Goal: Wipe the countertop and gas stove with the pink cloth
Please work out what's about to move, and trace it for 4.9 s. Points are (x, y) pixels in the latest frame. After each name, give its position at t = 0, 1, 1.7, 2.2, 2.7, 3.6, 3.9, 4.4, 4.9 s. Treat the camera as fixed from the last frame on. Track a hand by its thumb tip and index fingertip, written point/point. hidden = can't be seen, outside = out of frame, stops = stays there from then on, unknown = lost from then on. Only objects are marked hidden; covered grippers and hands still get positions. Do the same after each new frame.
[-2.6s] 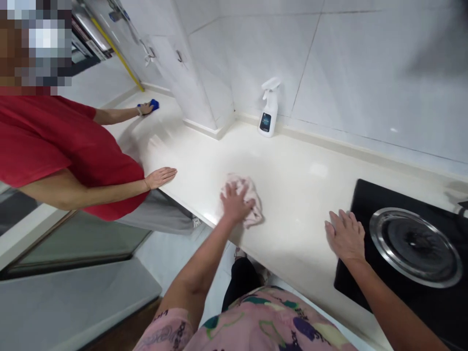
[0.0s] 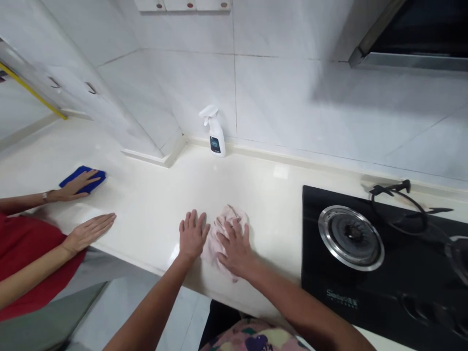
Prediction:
pink cloth: (227, 239) (283, 206) (280, 230) (227, 234) (280, 295) (214, 290) (193, 289) (320, 346) (347, 286)
right hand: (217, 256)/(216, 235) (271, 211)/(281, 206) (274, 228)/(280, 216) (214, 248)/(221, 232) (273, 292)/(283, 287) unknown

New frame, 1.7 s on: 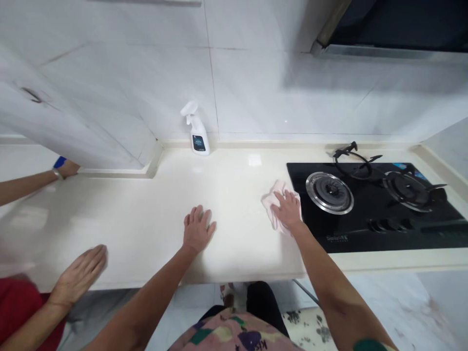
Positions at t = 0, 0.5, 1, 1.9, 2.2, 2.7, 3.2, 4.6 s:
pink cloth: (280, 206) (237, 224) (297, 257) (242, 277) (222, 285) (335, 279) (339, 230) (289, 172)
right hand: (275, 206)/(277, 195) (230, 240)/(231, 225) (291, 257)/(297, 250) unknown

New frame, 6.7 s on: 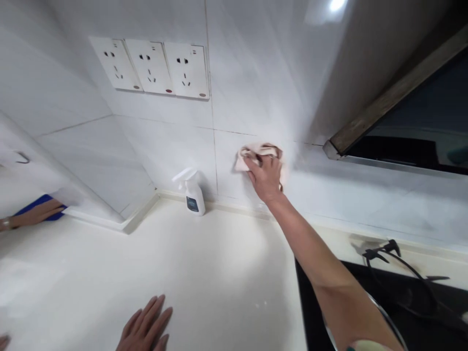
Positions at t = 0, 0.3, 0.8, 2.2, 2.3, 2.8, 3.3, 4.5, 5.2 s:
pink cloth: (260, 163) (252, 134) (258, 201) (225, 217) (224, 225) (291, 235) (315, 243) (273, 239) (270, 335)
left hand: (163, 335)/(173, 309) (164, 337)/(173, 310) (166, 333)/(174, 307) (202, 282)/(204, 264) (203, 281)/(204, 264) (204, 280)/(204, 264) (205, 281)/(205, 264) (199, 278)/(198, 267) (202, 277)/(201, 265)
right hand: (252, 164)/(249, 153) (234, 156)/(233, 140) (263, 209)/(252, 203) (219, 227)/(219, 217) (216, 232)/(217, 223) (302, 231)/(299, 223) (304, 231)/(313, 229) (262, 244)/(265, 231) (253, 349)/(261, 320)

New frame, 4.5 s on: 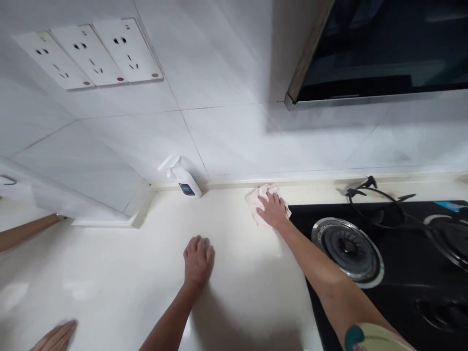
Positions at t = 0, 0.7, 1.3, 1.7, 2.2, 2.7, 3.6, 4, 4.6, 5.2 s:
pink cloth: (266, 203) (273, 271) (267, 289) (264, 232) (218, 207) (165, 242) (236, 261) (135, 278) (246, 265) (176, 297)
left hand: (208, 247)/(205, 240) (210, 246)/(208, 238) (285, 342)/(286, 303) (280, 256)/(275, 231) (226, 211)/(219, 200) (177, 240)/(169, 231) (247, 287)/(243, 262) (149, 280)/(142, 269) (265, 300)/(257, 269) (184, 318)/(181, 293)
right hand: (257, 209)/(258, 197) (261, 283)/(265, 264) (308, 282)/(306, 264) (307, 286)/(305, 266) (308, 286)/(307, 267) (309, 286)/(308, 267) (311, 285)/(309, 268) (311, 285)/(309, 268) (311, 283)/(309, 267) (315, 286)/(312, 267)

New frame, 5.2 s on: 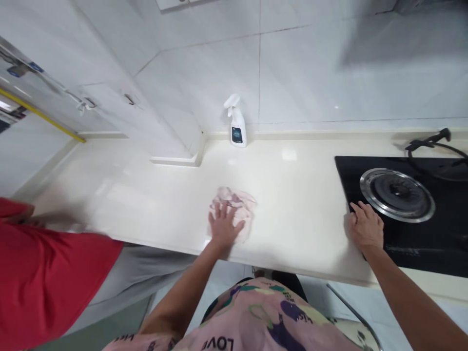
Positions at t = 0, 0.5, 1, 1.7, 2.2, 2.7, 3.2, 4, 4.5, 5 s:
pink cloth: (233, 212) (194, 235) (270, 251) (288, 248) (360, 262) (338, 203) (410, 262) (387, 254) (433, 213) (438, 226)
left hand: (242, 224)/(236, 210) (207, 239)/(198, 232) (287, 265)/(274, 250) (241, 242)/(234, 234) (245, 229)/(237, 223) (244, 228)/(235, 221) (244, 225)/(234, 220) unknown
right hand: (353, 216)/(351, 204) (353, 217)/(353, 205) (351, 217)/(353, 203) (285, 280)/(265, 259) (368, 282)/(350, 263) (329, 207)/(328, 193) (421, 268)/(412, 245) (380, 247)/(371, 230) (440, 200)/(443, 189) (420, 212)/(429, 200)

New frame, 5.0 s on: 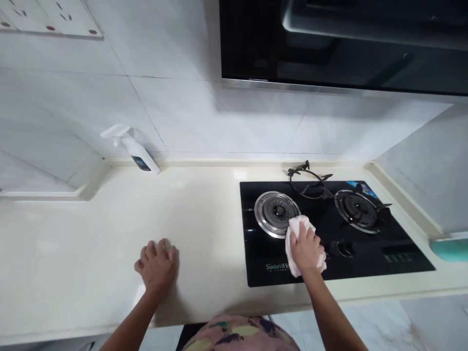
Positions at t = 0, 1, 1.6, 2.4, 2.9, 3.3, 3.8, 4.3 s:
pink cloth: (303, 245) (280, 186) (247, 193) (323, 285) (317, 217) (289, 246) (292, 258) (387, 282)
right hand: (292, 234)/(299, 222) (279, 179)/(282, 174) (240, 199)/(240, 189) (324, 290)/(321, 276) (314, 213)/(317, 206) (278, 248)/(282, 238) (294, 277)/(291, 263) (376, 277)/(395, 278)

